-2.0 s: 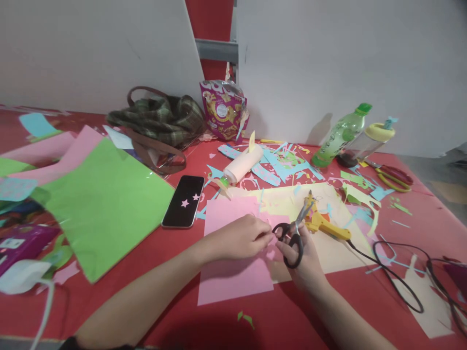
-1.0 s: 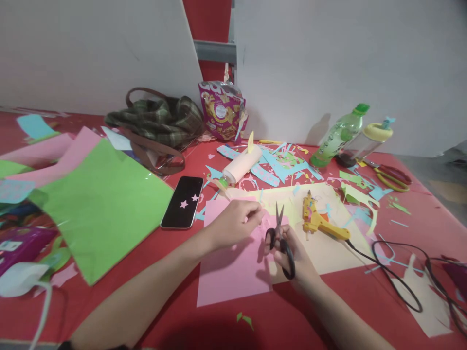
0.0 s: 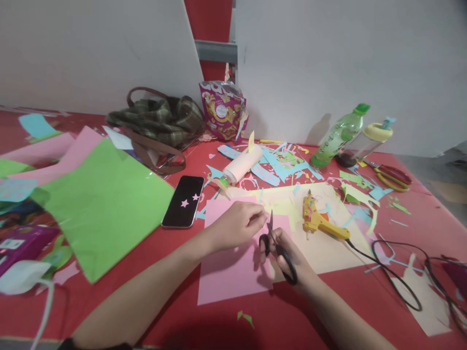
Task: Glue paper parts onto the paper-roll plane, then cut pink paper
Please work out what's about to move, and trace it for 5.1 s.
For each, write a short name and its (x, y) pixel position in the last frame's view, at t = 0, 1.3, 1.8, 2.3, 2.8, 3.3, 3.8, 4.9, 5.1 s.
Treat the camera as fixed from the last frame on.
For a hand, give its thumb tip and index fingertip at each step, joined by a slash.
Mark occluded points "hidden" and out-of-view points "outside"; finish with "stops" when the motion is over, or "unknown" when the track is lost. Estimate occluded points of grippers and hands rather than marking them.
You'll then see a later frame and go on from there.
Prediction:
left hand: (266, 217)/(255, 229) (264, 216)/(252, 229) (267, 216)/(258, 231) (268, 216)/(262, 231) (272, 217)/(267, 233) (272, 220)/(264, 233) (273, 220)/(270, 238) (271, 223)/(267, 240) (271, 223)/(266, 240)
right hand: (282, 262)/(275, 249) (278, 255)/(277, 249) (279, 256)/(277, 248) (278, 256)/(276, 248) (281, 251)/(279, 247) (280, 252)/(279, 249) (280, 252)/(278, 248) (270, 249)/(275, 249) (268, 251)/(275, 249)

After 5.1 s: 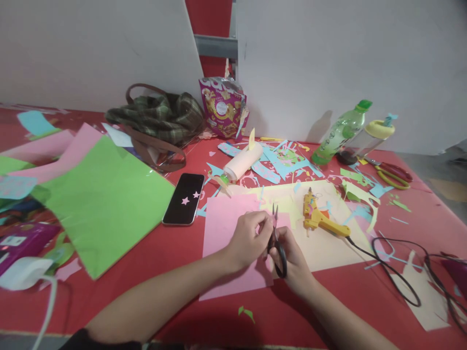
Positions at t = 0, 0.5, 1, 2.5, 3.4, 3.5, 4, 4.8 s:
black-handled scissors: (275, 233) (286, 227) (292, 225) (271, 235) stops
small pink paper cutout: (274, 218) (276, 223) (273, 242) (265, 210) (266, 215) stops
left hand: (272, 220)/(267, 237) (276, 221)/(270, 238) (273, 242)/(263, 253) (264, 209)/(259, 222) (264, 216)/(257, 228) stops
right hand: (269, 248)/(276, 246) (282, 239)/(286, 235) (274, 241)/(289, 229) (274, 260)/(275, 243) (279, 257)/(275, 244) stops

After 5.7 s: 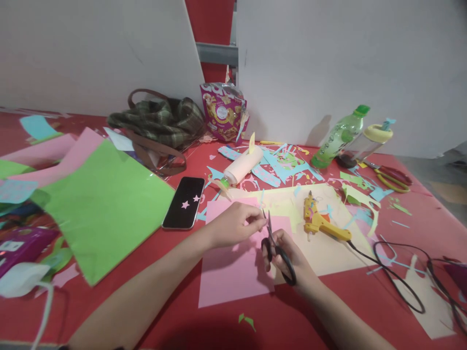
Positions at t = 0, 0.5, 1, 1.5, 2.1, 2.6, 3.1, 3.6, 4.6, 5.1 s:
black-handled scissors: (271, 238) (273, 237) (274, 235) (276, 234) (276, 233) (276, 234) (274, 235) (273, 236) (284, 234) (279, 240)
small pink paper cutout: (267, 221) (269, 222) (272, 221) (273, 222) (274, 222) (275, 222) (273, 223) (272, 223) (268, 238) (265, 249)
left hand: (265, 221)/(256, 233) (268, 222)/(263, 234) (270, 221)/(266, 234) (273, 223)/(270, 236) (275, 222)/(271, 236) (274, 223)/(271, 238) (273, 222)/(268, 237) (272, 222)/(266, 237) (267, 238)/(265, 251) (261, 250)/(260, 264)
right hand: (274, 258)/(276, 250) (280, 256)/(278, 250) (282, 255)/(278, 250) (283, 252)/(277, 250) (278, 250)/(277, 249) (278, 249)/(276, 249) (276, 247)/(276, 249) (273, 245)/(276, 249) (272, 244)/(286, 241) (265, 251)/(281, 244)

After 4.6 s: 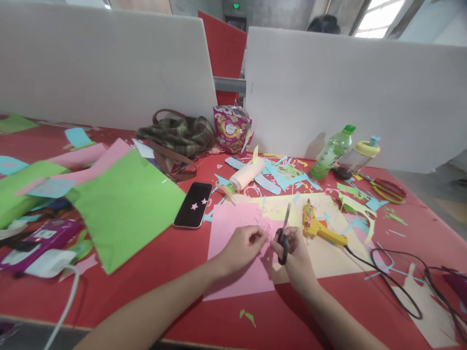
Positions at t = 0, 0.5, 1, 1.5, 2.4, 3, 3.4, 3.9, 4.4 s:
black-handled scissors: (283, 232) (278, 238) (278, 239) (276, 241) (275, 244) (275, 244) (275, 245) (273, 247) (271, 247)
small pink paper cutout: (269, 235) (265, 246) hidden hidden hidden hidden hidden hidden hidden
small pink paper scrap: hidden hidden hidden hidden hidden hidden (252, 242) (258, 254) (258, 252)
left hand: (268, 235)/(265, 248) (262, 247)/(261, 261) (228, 229)/(220, 238) (225, 235)/(217, 243) (250, 251)/(252, 246) (250, 247)/(243, 251) (251, 243)/(249, 254) (260, 254)/(263, 266) (258, 257)/(266, 260)
right hand: (272, 241)/(285, 239) (265, 248)/(281, 242) (265, 251)/(280, 241) (264, 254)/(279, 245) (262, 256)/(277, 246) (264, 257)/(277, 246) (264, 257)/(278, 247) (265, 258)/(276, 246) (267, 258)/(274, 246)

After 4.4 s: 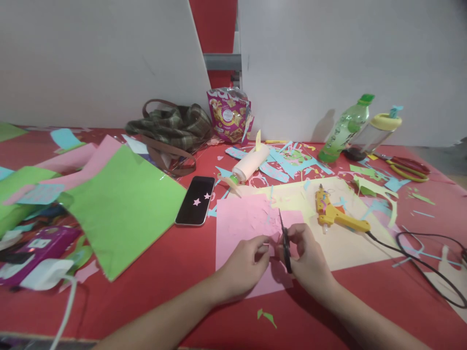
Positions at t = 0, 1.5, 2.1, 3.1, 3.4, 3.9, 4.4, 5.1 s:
black-handled scissors: (285, 239) (289, 236) (290, 234) (269, 250) stops
small pink paper scrap: (271, 246) (275, 243) (276, 245) (256, 233) (259, 235) stops
left hand: (272, 252)/(281, 254) (277, 248)/(277, 237) (276, 252)/(268, 269) (252, 222)/(251, 233) (257, 228)/(251, 243) (258, 231)/(253, 244) stops
right hand: (282, 251)/(289, 238) (279, 249)/(294, 238) (276, 252)/(294, 236) (280, 279)/(275, 263) (273, 275)/(274, 264) (273, 271)/(272, 265) (271, 268)/(273, 264) (271, 269)/(276, 263)

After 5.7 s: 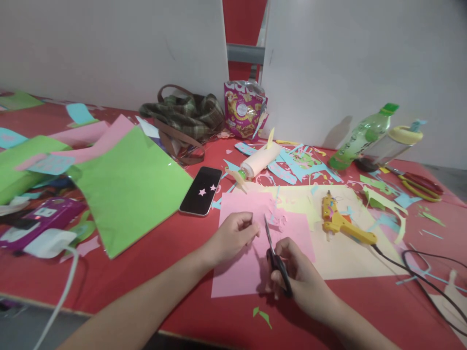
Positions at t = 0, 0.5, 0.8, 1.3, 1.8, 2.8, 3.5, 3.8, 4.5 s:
black-handled scissors: (272, 249) (272, 249) (272, 248) (271, 249) (269, 253) (268, 259) (289, 244) (286, 247) (294, 244)
small pink paper scrap: (261, 230) (262, 234) (263, 232) (259, 228) (255, 228) (253, 241) (270, 258) (273, 262) (280, 258)
left hand: (259, 226)/(252, 238) (260, 234)/(251, 241) (261, 233)/(252, 241) (259, 233)/(248, 239) (251, 237)/(240, 240) (245, 250)/(235, 247) (262, 266)/(257, 273) (266, 273)/(256, 277) (277, 258)/(263, 274)
right hand: (269, 269)/(280, 262) (270, 270)/(278, 262) (273, 266)/(279, 260) (271, 266)/(281, 264) (268, 271)/(282, 267) (271, 274)/(283, 271) (274, 266)/(293, 251) (270, 273)/(291, 253) (276, 261)/(296, 252)

